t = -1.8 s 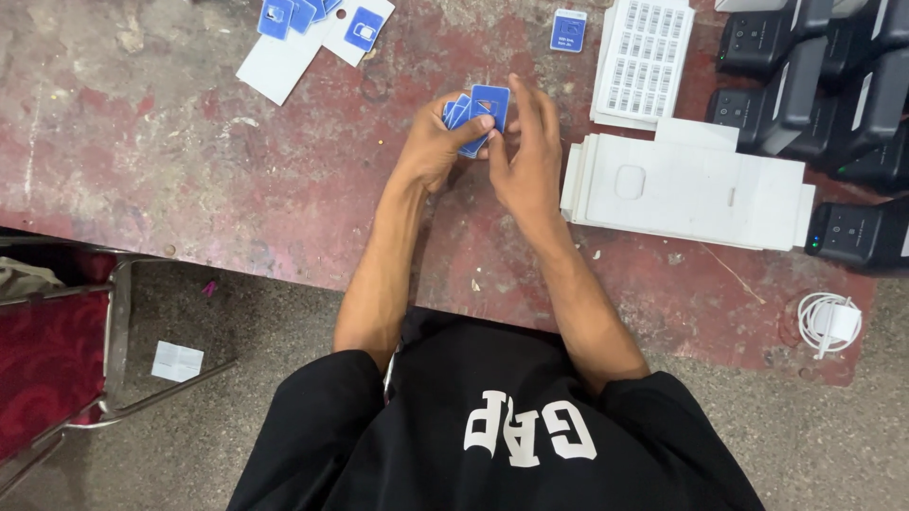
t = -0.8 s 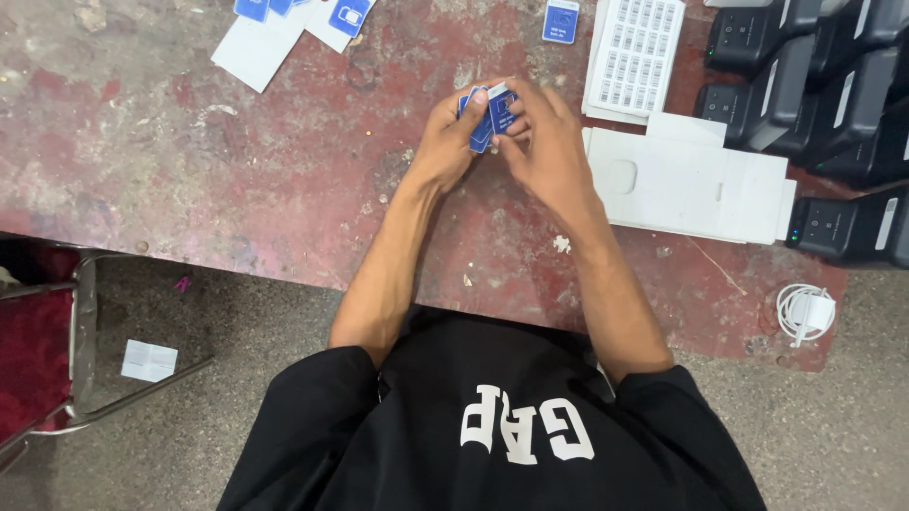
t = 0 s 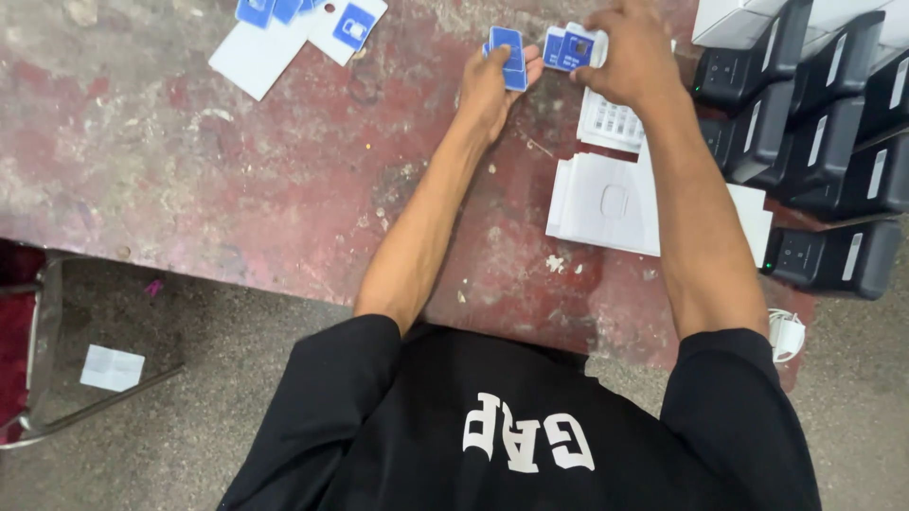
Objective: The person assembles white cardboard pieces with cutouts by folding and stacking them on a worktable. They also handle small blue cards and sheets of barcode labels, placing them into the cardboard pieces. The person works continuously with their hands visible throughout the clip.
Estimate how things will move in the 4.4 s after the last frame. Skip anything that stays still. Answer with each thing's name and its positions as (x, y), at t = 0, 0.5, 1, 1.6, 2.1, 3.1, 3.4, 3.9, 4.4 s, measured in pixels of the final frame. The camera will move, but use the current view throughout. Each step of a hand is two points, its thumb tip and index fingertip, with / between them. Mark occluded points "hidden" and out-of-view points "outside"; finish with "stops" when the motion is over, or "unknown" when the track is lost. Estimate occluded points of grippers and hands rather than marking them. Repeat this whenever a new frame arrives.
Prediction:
bunch of small blue cards: (507, 58) (510, 75) (512, 78) (513, 84) (516, 85) (511, 71) (513, 74) (513, 74) (503, 69)
small blue card: hidden (524, 54) (528, 55) (542, 57) (565, 64) (579, 42) stops
left hand: (504, 45)/(516, 38) (515, 65)/(521, 60) (517, 67)/(525, 60) (521, 71)/(531, 67) (536, 80)/(541, 69) (521, 67)/(532, 68) (524, 68)/(533, 71) (526, 71)/(533, 68) (529, 69)/(525, 69)
right hand: (577, 77)/(590, 27) (570, 76)/(574, 31) (568, 77)/(571, 35) (561, 78)/(569, 22) (558, 100)/(565, 48) (574, 74)/(578, 33) (574, 76)/(578, 33) (572, 75)/(577, 33) (536, 110)/(544, 52)

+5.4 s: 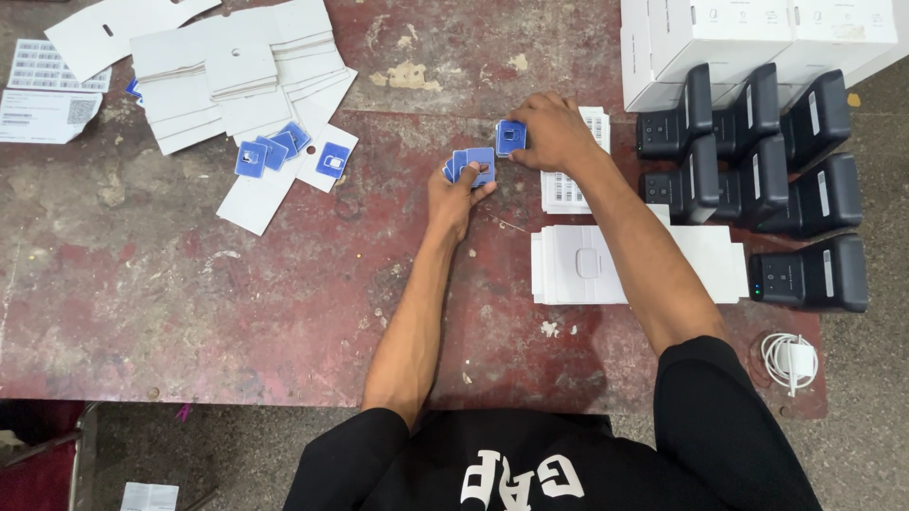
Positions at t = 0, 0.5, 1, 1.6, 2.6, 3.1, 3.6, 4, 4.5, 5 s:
small blue card: (480, 163) (484, 164) (484, 163) (488, 163) (512, 139) (508, 141) (508, 143) hidden hidden hidden
small blue card: hidden hidden hidden hidden (473, 164) (475, 166) (479, 168) (489, 163) (517, 132) (508, 139)
right hand: (515, 160)/(511, 119) (516, 161)/(512, 121) (517, 162)/(512, 122) (494, 185)/(485, 144) (523, 160)/(512, 124) (521, 164)/(511, 125) (515, 166)/(506, 126) (494, 187)/(483, 145) (519, 155)/(515, 105) (513, 160)/(508, 100)

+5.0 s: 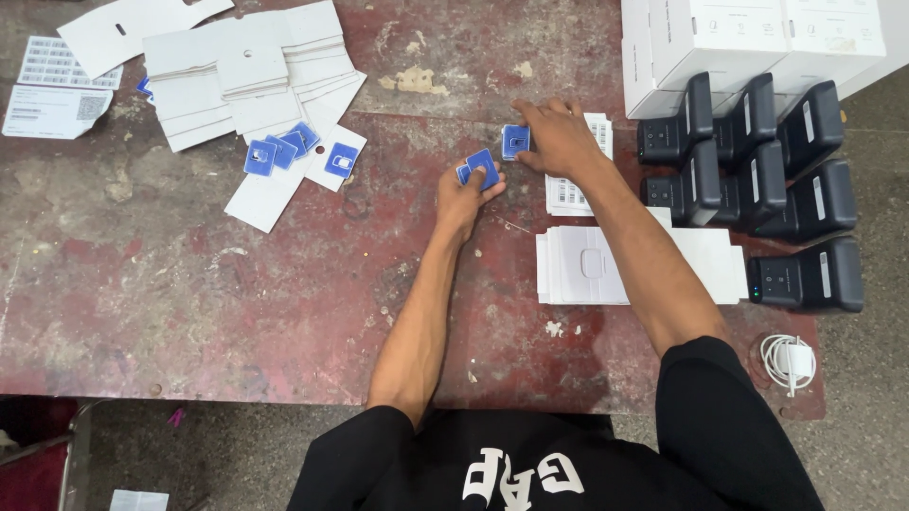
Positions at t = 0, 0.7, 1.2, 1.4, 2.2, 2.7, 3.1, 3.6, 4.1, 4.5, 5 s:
small blue card: (483, 168) (491, 166) (522, 131) (520, 133) (516, 138) (517, 135) (517, 135) hidden hidden hidden hidden
small blue card: hidden hidden hidden hidden (487, 167) (489, 166) (497, 166) (518, 136) (508, 143) (495, 168) (519, 137)
right hand: (521, 160)/(517, 101) (511, 186)/(490, 141) (524, 155)/(523, 107) (523, 155)/(521, 103) (518, 163)/(518, 109) (516, 159)/(514, 111) (509, 188)/(500, 158) (532, 153)/(524, 112) (509, 166)/(504, 118) (511, 187)/(494, 144) (525, 165)/(530, 126)

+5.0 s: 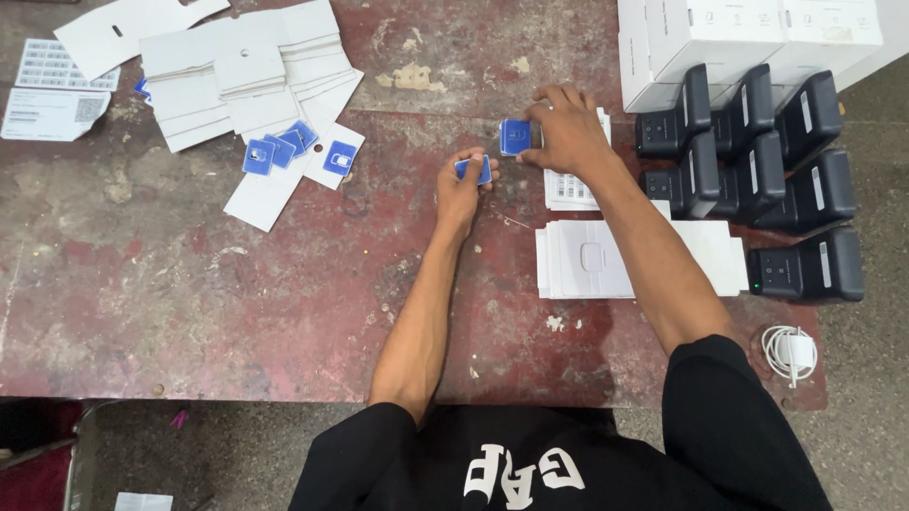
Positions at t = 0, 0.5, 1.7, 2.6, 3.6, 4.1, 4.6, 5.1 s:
bunch of small blue cards: (476, 169) (476, 170) (493, 176) (514, 137) (515, 141) (499, 138) stops
left hand: (477, 155)/(482, 150) (477, 159)/(482, 152) (494, 166)/(499, 163) (489, 163)/(487, 151) (491, 165)/(488, 152) (489, 163)/(488, 152) (418, 154)/(418, 144) (259, 175)/(210, 168)
right hand: (523, 162)/(527, 123) (524, 164)/(527, 126) (500, 202)/(489, 154) (515, 169)/(526, 124) (514, 170)/(525, 127) (503, 156)/(504, 130) (447, 210)/(445, 181) (369, 235)/(363, 222)

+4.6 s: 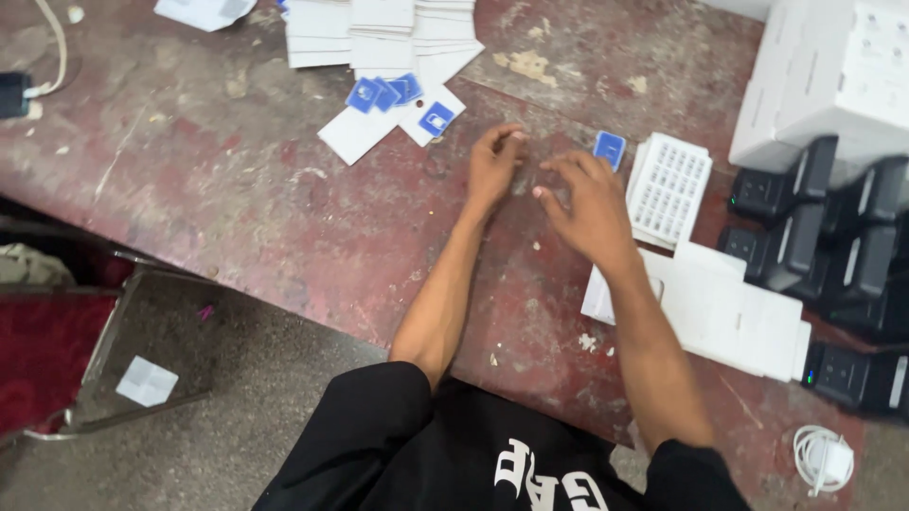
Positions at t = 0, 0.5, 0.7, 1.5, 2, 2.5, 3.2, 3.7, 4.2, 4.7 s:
fan of small blue cards: (384, 94) (378, 98) (380, 95) (394, 110) (377, 99) (384, 103) (499, 181) (507, 187) (538, 194) (542, 159)
small blue card with cutout: (436, 119) (436, 119) (436, 119) (433, 124) (432, 128) (439, 137) (536, 181) (553, 196) (594, 192) (613, 150)
left hand: (517, 137)/(520, 127) (367, 104)/(327, 82) (376, 114)/(343, 83) (386, 107)/(367, 80) (379, 91)/(380, 80) (381, 97)/(389, 79) (512, 160)/(523, 165) (538, 185)/(544, 190) (547, 175)/(566, 178) (548, 151)/(554, 136)
right hand: (538, 195)/(546, 167) (450, 194)/(449, 180) (428, 162)/(427, 151) (407, 111)/(407, 100) (425, 132)/(432, 107) (441, 124)/(445, 119) (538, 196)/(540, 180) (554, 220)/(581, 185) (585, 214)/(609, 166) (606, 172)/(621, 132)

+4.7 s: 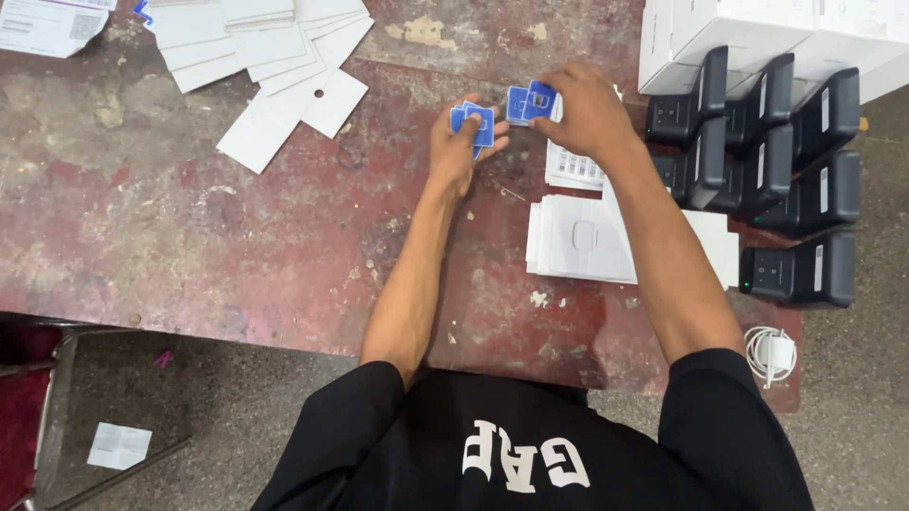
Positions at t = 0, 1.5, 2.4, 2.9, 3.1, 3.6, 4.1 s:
small blue card with cutout: (540, 101) hidden (516, 105) hidden hidden hidden hidden
small blue card: (480, 126) (493, 117) (537, 97) (529, 105) stops
right hand: (536, 125)/(542, 80) (505, 143)/(495, 90) (543, 122)/(540, 65) (533, 129)/(526, 71) stops

